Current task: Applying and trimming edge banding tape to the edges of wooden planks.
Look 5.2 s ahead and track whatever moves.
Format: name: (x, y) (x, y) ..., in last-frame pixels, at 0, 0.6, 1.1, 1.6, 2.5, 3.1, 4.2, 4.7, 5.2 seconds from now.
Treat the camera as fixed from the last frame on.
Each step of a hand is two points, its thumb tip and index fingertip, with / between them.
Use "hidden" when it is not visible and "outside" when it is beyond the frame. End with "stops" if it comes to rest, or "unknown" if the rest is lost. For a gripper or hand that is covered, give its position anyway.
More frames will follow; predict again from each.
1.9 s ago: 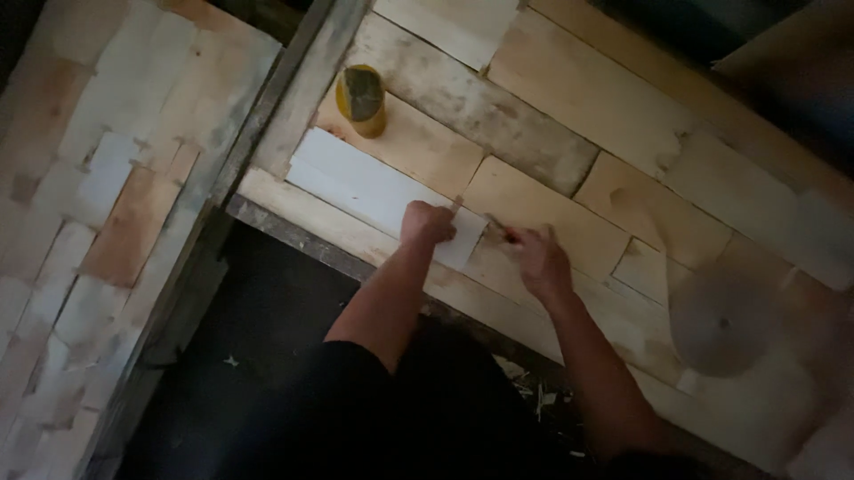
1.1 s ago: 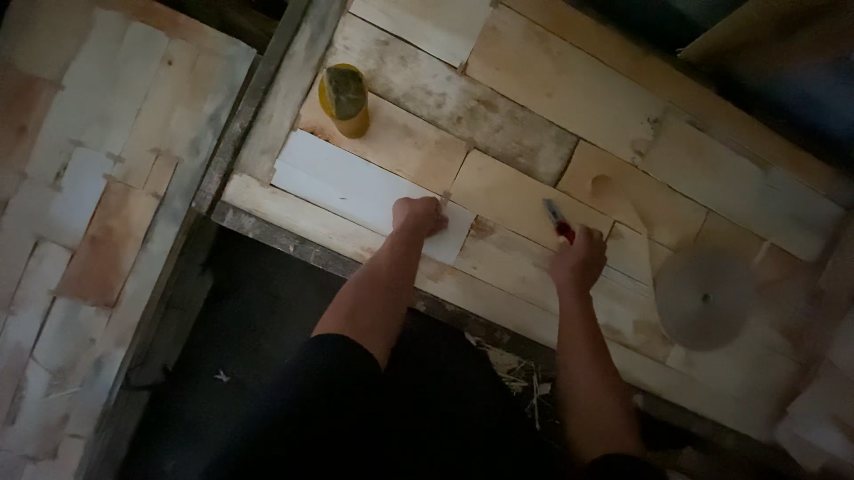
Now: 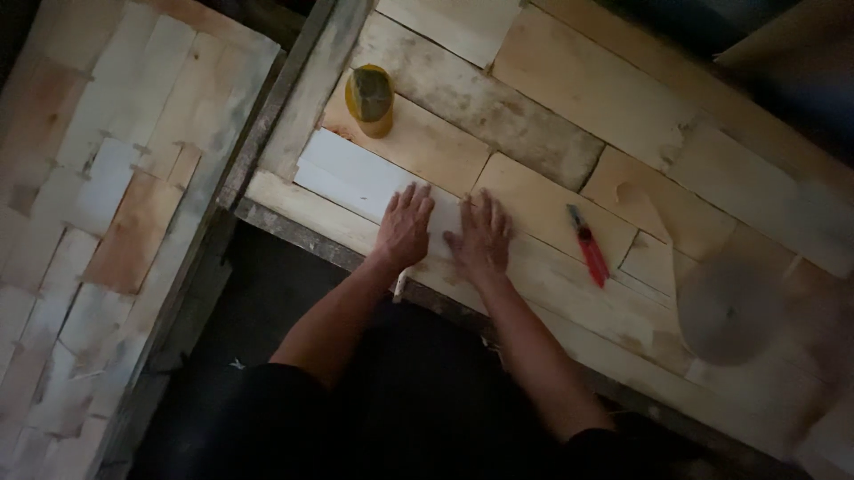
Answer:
short strip of brown tape: (400, 284) (393, 285) hidden hidden hidden (383, 280) hidden hidden hidden
left hand: (423, 232)/(429, 202) (424, 228)/(432, 197) (428, 232)/(433, 192) (424, 229)/(430, 189) (426, 233)/(428, 193) (422, 240)/(426, 200) (342, 269)/(310, 258) (439, 296)/(437, 267) (444, 306)/(439, 268)
right hand: (444, 234)/(467, 196) (492, 197)/(491, 186) (462, 152)/(464, 147) (513, 95)/(499, 102) (538, 102)/(516, 107) (500, 151)/(482, 156) (567, 254)/(586, 233) (478, 245)/(500, 201) (457, 245)/(474, 209)

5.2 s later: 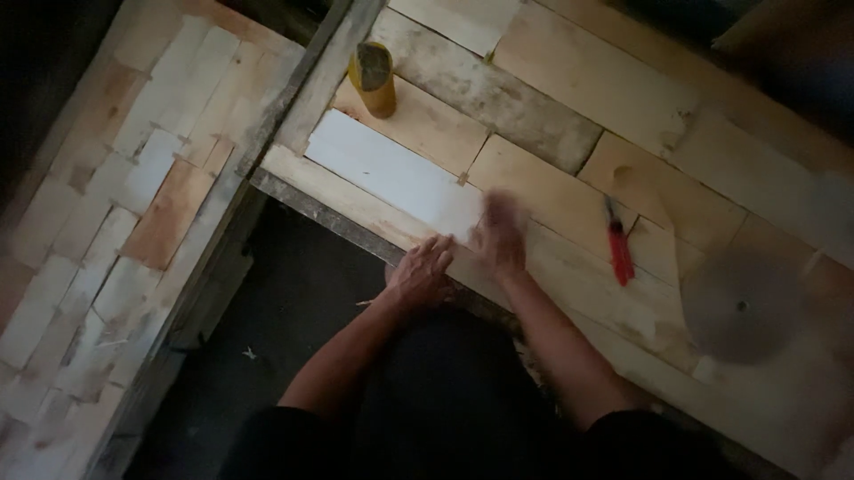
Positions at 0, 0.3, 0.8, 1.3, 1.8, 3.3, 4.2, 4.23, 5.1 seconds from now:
yellow cup with sponge: (372, 77) (372, 77) (372, 77) (372, 77) (372, 77) (380, 84) (398, 145) (400, 144) (410, 153)
short strip of brown tape: hidden hidden hidden hidden (420, 289) (349, 314) (375, 296) (376, 295) (410, 275)
left hand: (454, 289)/(451, 252) (451, 293)/(448, 253) (449, 281)/(449, 247) (450, 274)/(441, 230) (432, 255)/(425, 227) (330, 301)/(329, 302) (376, 259)/(374, 261) (377, 259)/(376, 260) (413, 232)/(413, 229)
right hand: (469, 229)/(487, 195) (469, 230)/(492, 200) (466, 235)/(481, 199) (438, 285)/(448, 245) (441, 282)/(447, 248) (377, 115)/(410, 54) (395, 178)/(431, 116) (398, 181)/(436, 118) (454, 255)/(474, 209)

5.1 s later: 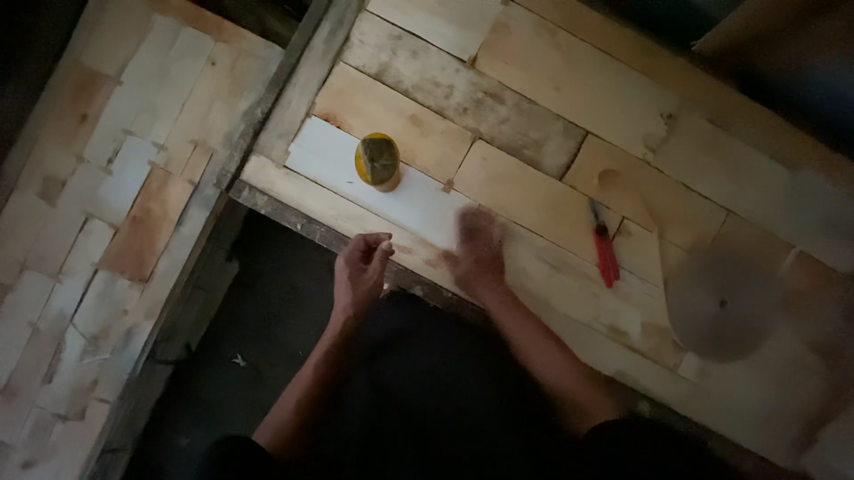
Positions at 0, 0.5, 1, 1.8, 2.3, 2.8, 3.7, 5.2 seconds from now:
short strip of brown tape: (387, 285) (382, 285) (397, 279) (423, 251) (413, 242) (405, 226) (396, 186) (384, 192)
left hand: (387, 242)/(388, 237) (380, 244)/(385, 241) (397, 247)/(400, 247) (422, 258)/(424, 254) (416, 243)/(419, 239) (408, 229)/(399, 212) (391, 182)/(390, 194) (380, 198)/(378, 205)
right hand: (432, 258)/(450, 211) (422, 305)/(425, 260) (408, 308)/(403, 262) (430, 248)/(434, 243) (417, 241)/(417, 234) (408, 221)/(410, 215) (400, 160)/(421, 125) (377, 172)/(398, 149)

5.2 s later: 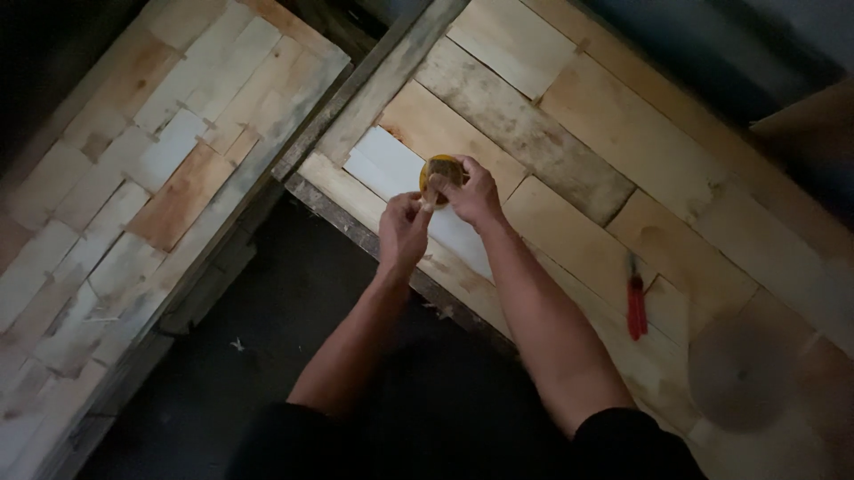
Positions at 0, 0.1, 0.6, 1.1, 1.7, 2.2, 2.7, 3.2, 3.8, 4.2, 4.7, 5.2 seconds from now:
short strip of brown tape: (431, 199) (427, 204) (431, 249) (464, 269) (468, 273) stops
left hand: (428, 204)/(424, 210) (424, 215)/(420, 222) (424, 261)/(424, 266) (460, 278)/(456, 284) (466, 279)/(463, 288) (466, 281)/(463, 289) (467, 281)/(462, 287) (477, 276)/(465, 277) (469, 276)/(456, 286) stops
right hand: (429, 179)/(450, 160) (429, 173)/(447, 159) (456, 229)/(459, 212) (487, 252)/(492, 235) (489, 249)/(493, 245) (481, 263)/(492, 245) (479, 265)/(491, 247) (477, 263)/(489, 248) (477, 265)/(487, 249) (478, 263)/(489, 247) (476, 261)/(502, 242) (474, 264)/(502, 240)

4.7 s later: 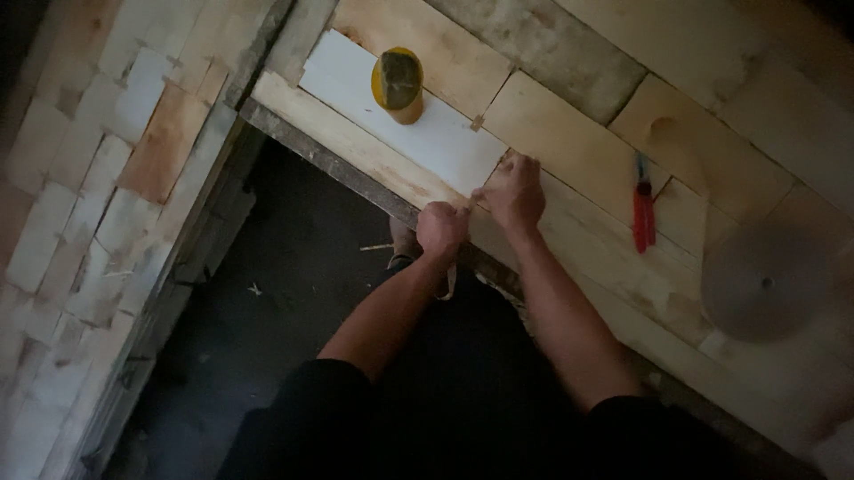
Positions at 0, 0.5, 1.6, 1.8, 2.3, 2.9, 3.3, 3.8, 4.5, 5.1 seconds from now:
red utility knife: (643, 207) (643, 207) (643, 207) (643, 207) (636, 199) (497, 222) (483, 220) (479, 219) (481, 220) (489, 231)
short strip of brown tape: (466, 209) (463, 209) (464, 208) (449, 261) (450, 272) stops
right hand: (476, 190)/(503, 167) (472, 194)/(501, 165) (477, 193)/(505, 165) (555, 182)/(564, 169) (632, 213)/(653, 207) (511, 234)/(507, 216) (503, 232)/(498, 214) (503, 233)/(495, 212) (504, 237)/(495, 213) (510, 246)/(500, 224)

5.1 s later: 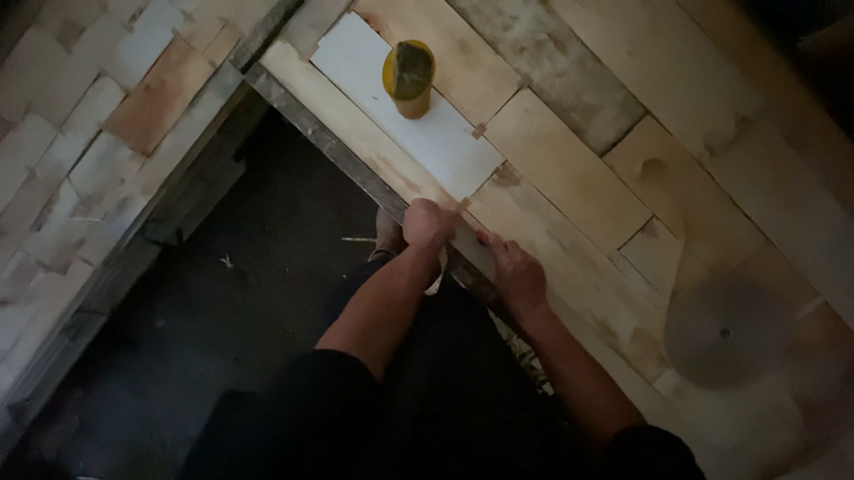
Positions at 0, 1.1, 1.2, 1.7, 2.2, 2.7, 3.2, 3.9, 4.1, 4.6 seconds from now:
red utility knife: (482, 237) (585, 240) (585, 240) (585, 240) (591, 236) (506, 205) (506, 203) (518, 194) stops
short strip of brown tape: (439, 271) (430, 270) (430, 270) (412, 241) (402, 217) stops
left hand: (454, 218)/(441, 224) (442, 231)/(449, 220) (441, 224)/(448, 218) (428, 190)/(419, 202) (440, 261)/(448, 230) (448, 258)/(459, 231) (451, 251)/(460, 230) (451, 258)/(459, 235) (446, 268)/(458, 237) (446, 271)/(460, 235)
right hand: (498, 257)/(491, 235) (465, 202)/(465, 198) (464, 200)/(464, 197) (473, 200)/(472, 197) (580, 250)/(596, 238) (495, 201)/(496, 210) (498, 198)/(503, 202) (505, 189)/(513, 193) stops

